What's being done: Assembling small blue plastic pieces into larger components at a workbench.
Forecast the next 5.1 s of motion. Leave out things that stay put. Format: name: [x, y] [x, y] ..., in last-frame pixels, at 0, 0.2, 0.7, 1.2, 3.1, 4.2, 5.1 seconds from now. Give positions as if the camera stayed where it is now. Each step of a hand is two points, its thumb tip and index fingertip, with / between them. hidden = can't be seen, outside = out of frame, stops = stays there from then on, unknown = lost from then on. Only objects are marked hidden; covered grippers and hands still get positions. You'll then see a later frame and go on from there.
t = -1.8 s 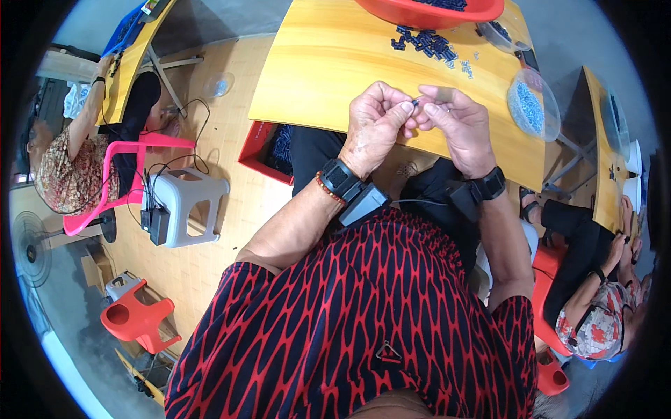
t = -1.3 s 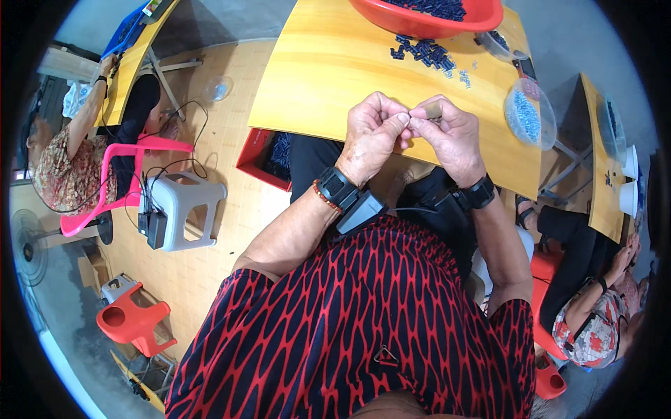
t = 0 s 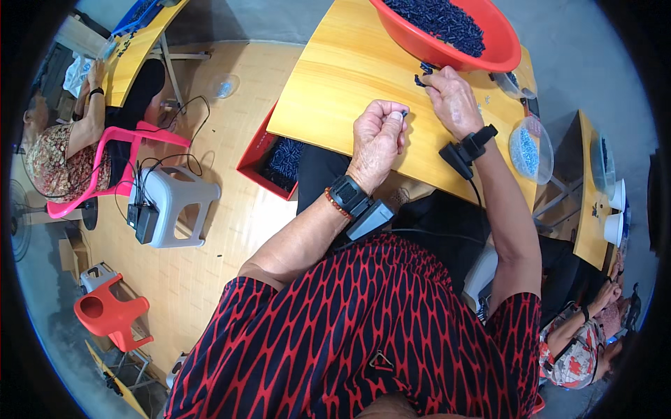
small dark blue plastic piece: [404, 113] [403, 110] [404, 112] [406, 112] [414, 120] [419, 127] [418, 133]
small dark blue plastic piece: hidden hidden hidden [424, 89] [417, 116] [422, 124] hidden
left hand: [400, 112]/[406, 110] [399, 112]/[404, 109] [401, 112]/[406, 109] [401, 112]/[405, 110] [409, 115]/[414, 119] [408, 115]/[417, 122] [416, 133]/[416, 139]
right hand: [433, 88]/[427, 81] [437, 88]/[432, 81] [420, 79]/[425, 78] [431, 86]/[428, 83] [424, 125]/[423, 114] [419, 138]/[425, 119] [416, 147]/[420, 138]

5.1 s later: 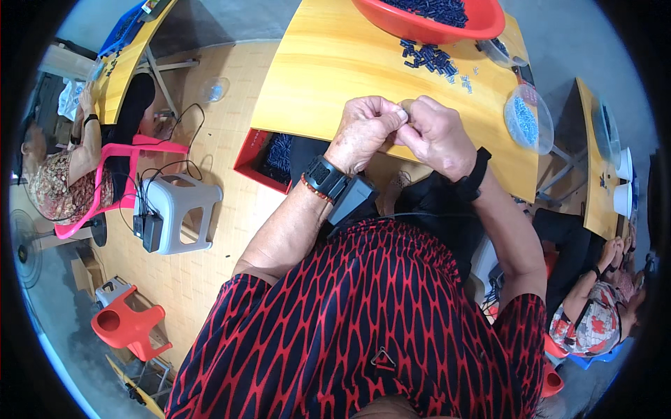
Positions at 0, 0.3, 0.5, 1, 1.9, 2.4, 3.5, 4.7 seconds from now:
left hand: [401, 113]/[402, 119] [403, 114]/[404, 119] [400, 113]/[401, 121] [375, 94]/[377, 97] [249, 129]/[246, 130] [387, 63]/[389, 56] [428, 112]/[426, 107] [420, 118]/[420, 117]
right hand: [402, 128]/[406, 118] [403, 128]/[407, 119] [400, 129]/[406, 122] [449, 109]/[452, 104] [472, 108]/[471, 110] [461, 131]/[464, 128] [458, 110]/[454, 101] [434, 125]/[433, 118]

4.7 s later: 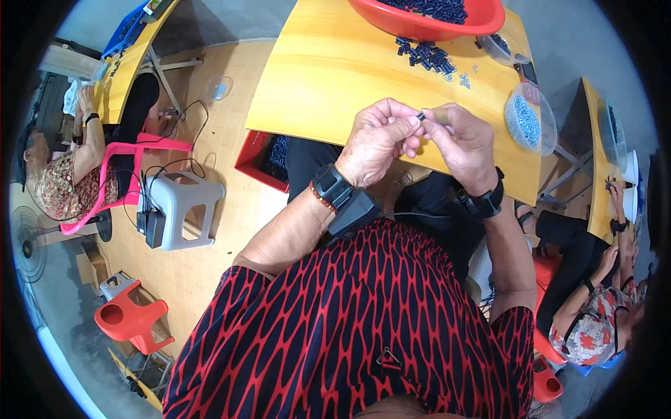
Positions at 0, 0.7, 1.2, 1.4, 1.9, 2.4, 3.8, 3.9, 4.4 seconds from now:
small dark blue plastic piece: [420, 116] [388, 87] [376, 80] [351, 56] [376, 40] [373, 49] [416, 111] stops
small dark blue plastic piece: hidden hidden [385, 58] [382, 64] [406, 82] [431, 104] [419, 106] [415, 106] [409, 110]
left hand: [415, 117]/[415, 116] [387, 91]/[383, 86] [377, 86]/[375, 83] [355, 61]/[351, 56] [376, 45]/[373, 41] [372, 53]/[373, 52] [406, 110]/[409, 113] stops
right hand: [429, 124]/[428, 117] [419, 56]/[416, 48] [418, 60]/[414, 53] [400, 60]/[398, 53] [400, 106]/[404, 102] [440, 108]/[435, 101] [430, 107]/[425, 97] [428, 107]/[422, 98] [422, 112]/[417, 105]

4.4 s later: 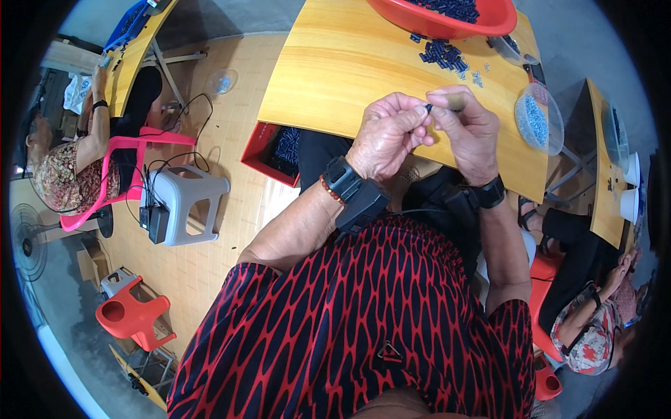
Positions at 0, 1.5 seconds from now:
right hand: [439, 108]/[434, 101] [422, 123]/[428, 117]

